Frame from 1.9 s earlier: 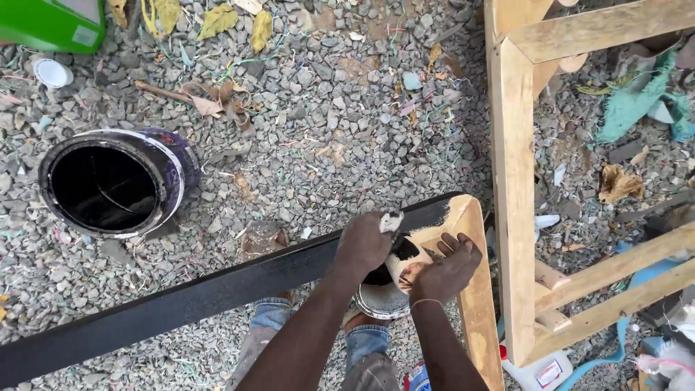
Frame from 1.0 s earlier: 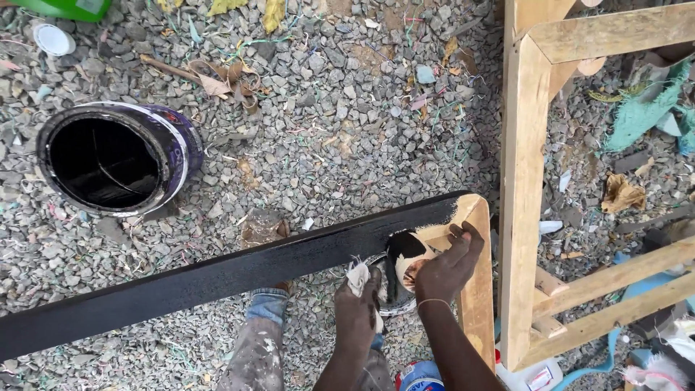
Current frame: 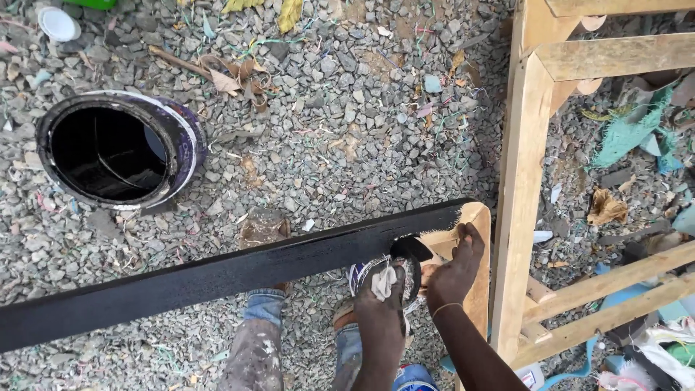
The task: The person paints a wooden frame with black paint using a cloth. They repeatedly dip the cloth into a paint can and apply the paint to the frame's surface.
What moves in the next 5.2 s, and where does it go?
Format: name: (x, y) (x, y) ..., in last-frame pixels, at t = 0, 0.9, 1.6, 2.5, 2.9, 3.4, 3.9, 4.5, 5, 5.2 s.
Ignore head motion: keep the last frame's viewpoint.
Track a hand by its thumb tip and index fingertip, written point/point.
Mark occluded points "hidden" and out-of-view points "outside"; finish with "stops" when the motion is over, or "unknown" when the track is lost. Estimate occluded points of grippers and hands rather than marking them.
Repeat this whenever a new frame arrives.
paint-stained white cloth: (386, 281) (391, 277) (386, 291) (461, 242) (398, 264) (129, 193) (138, 139) (445, 210) (447, 234) (437, 237)
left hand: (405, 273)/(395, 274) (409, 292)/(414, 290) (401, 284)/(385, 274) (445, 242)/(454, 232) (390, 286)/(386, 258) (146, 201)/(119, 185) (154, 158)/(146, 156) (461, 231)/(428, 209) (446, 231)/(437, 224) (442, 233)/(436, 235)
right hand: (466, 253)/(463, 227) (463, 240)/(450, 223) (462, 256)/(456, 223) (481, 251)/(479, 232) (523, 277)/(495, 252) (349, 224)/(325, 217) (268, 201)/(252, 195) (463, 221)/(497, 210) (462, 216)/(490, 202) (502, 228)/(505, 206)

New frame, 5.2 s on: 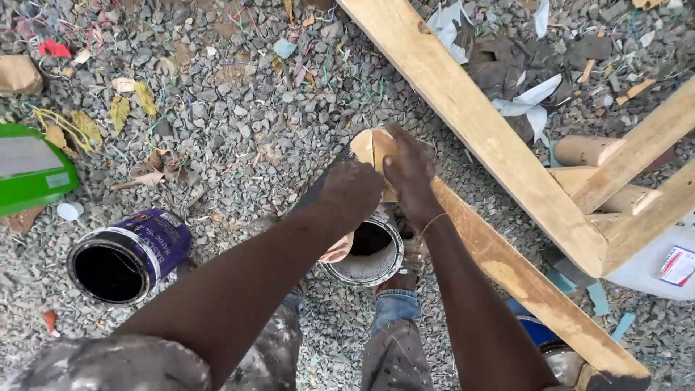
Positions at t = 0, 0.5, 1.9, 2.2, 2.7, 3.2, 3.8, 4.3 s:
paint-stained white cloth: (362, 197) (360, 212) (357, 252) (345, 256) (321, 265) (347, 287) (330, 226) (350, 250)
left hand: (367, 188)/(364, 194) (372, 238)/(384, 228) (362, 277)/(356, 270) (383, 217)/(380, 212) (284, 281)/(329, 239) (328, 298)/(352, 264) (305, 237)/(322, 210) (362, 277)/(361, 264)
right hand: (384, 157)/(388, 127) (448, 145)/(410, 126) (425, 165)/(403, 139) (420, 165)/(402, 137) (402, 165)/(392, 134) (395, 167)/(396, 136) (383, 166)/(394, 140) (381, 164)/(393, 133)

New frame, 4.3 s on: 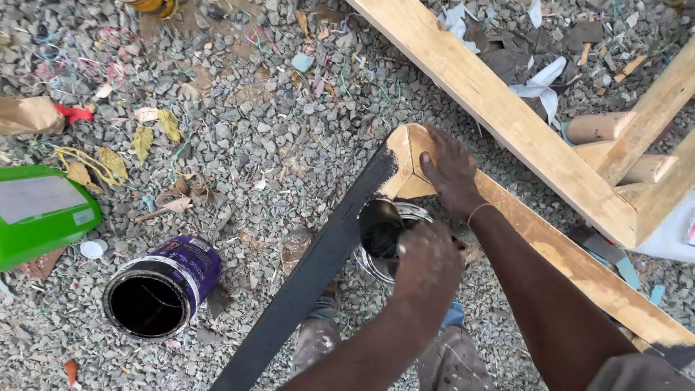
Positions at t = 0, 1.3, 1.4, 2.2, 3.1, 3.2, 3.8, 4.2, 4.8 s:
paint-stained white cloth: (404, 245) (163, 337) (180, 360) (420, 211) (390, 279) (369, 261) (444, 203) (446, 205) (444, 248)
left hand: (420, 271)/(418, 257) (154, 323)/(173, 337) (153, 349)/(200, 337) (446, 195)/(405, 207) (387, 271)/(378, 275) (370, 256)/(355, 258) (433, 212)/(432, 191) (443, 218)/(436, 209) (435, 242)/(430, 239)
right hand: (423, 156)/(427, 126) (266, 218)/(266, 200) (293, 240)/(289, 199) (378, 254)/(348, 193) (373, 260)/(337, 198) (372, 259)/(336, 196) (372, 256)/(332, 197) (388, 245)/(336, 196) (386, 256)/(323, 198)

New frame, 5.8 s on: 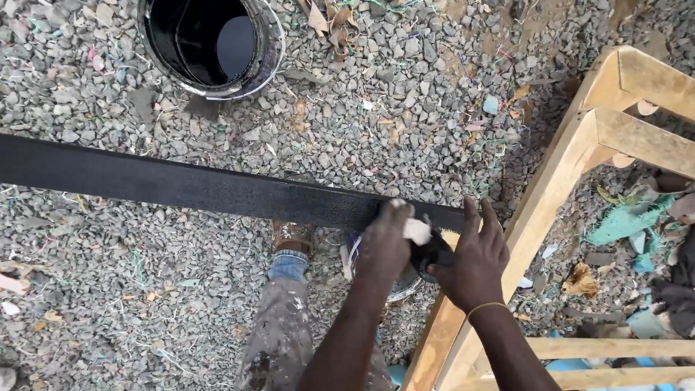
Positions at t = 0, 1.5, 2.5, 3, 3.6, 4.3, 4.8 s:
paint-stained white cloth: (412, 225) (418, 178) (221, 78) (517, 233) (507, 277) hidden hidden
left hand: (396, 235)/(410, 212) (406, 186)/(415, 172) (222, 89)/(219, 91) (516, 240)/(522, 225) (498, 274)/(508, 273) (408, 185)/(398, 183) (502, 209)/(495, 204)
right hand: (428, 272)/(468, 198) (432, 123)/(424, 134) (501, 209)/(499, 196) (496, 279)/(495, 271) (544, 318)/(517, 295) (504, 300)/(494, 285) (501, 295)/(483, 278)

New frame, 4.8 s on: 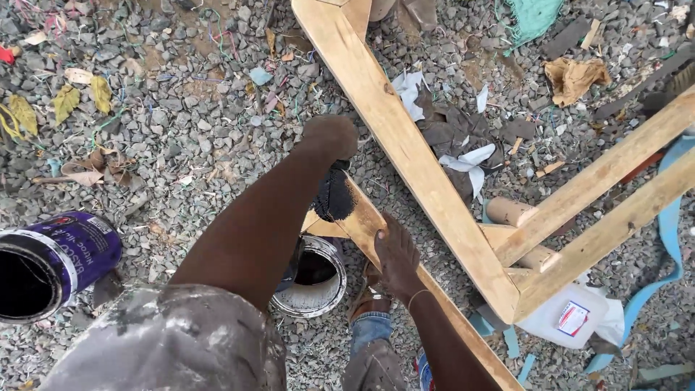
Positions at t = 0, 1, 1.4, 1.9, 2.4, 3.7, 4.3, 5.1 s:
paint-stained white cloth: hidden (375, 227) (391, 270) (329, 209) (316, 313) (2, 291) (295, 227) (288, 221)
left hand: (341, 140)/(339, 140) (360, 235)/(372, 216) (372, 258)/(388, 254) (320, 230)/(326, 206) (295, 334)/(313, 296) outside/(40, 282) (284, 207)/(302, 211) (260, 214)/(295, 219)
right hand: (380, 224)/(383, 211) (423, 220)/(405, 208) (438, 228)/(407, 209) (422, 226)/(394, 205) (416, 237)/(403, 224) (26, 298)/(45, 282) (393, 228)/(414, 223) (392, 224)/(408, 219)

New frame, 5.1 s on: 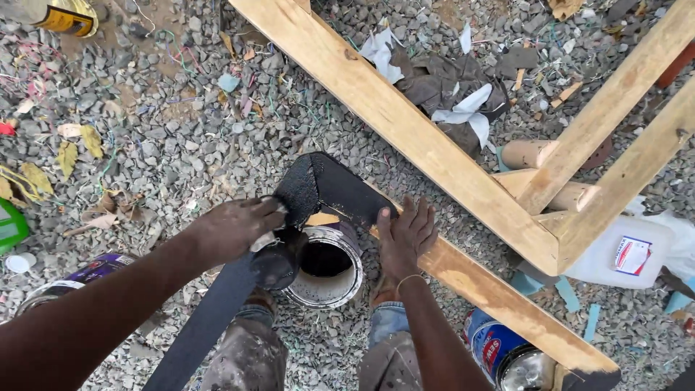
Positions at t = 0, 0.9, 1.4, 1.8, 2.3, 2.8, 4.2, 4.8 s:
paint-stained white cloth: (271, 226) (432, 225) (346, 156) (392, 163) (410, 179) (344, 148) (20, 354) (88, 300)
left hand: (240, 225)/(280, 222) (468, 240)/(455, 213) (333, 151)/(325, 148) (411, 160)/(386, 160) (396, 171)/(385, 172) (328, 140)/(321, 142) (20, 342)/outside (88, 298)/(93, 299)
right hand: (384, 205)/(406, 196) (448, 269)/(491, 253) (463, 261)/(488, 255) (464, 260)/(486, 253) (461, 259)/(484, 250) (463, 263)/(484, 255) (394, 297)/(411, 286) (35, 318)/(64, 286)

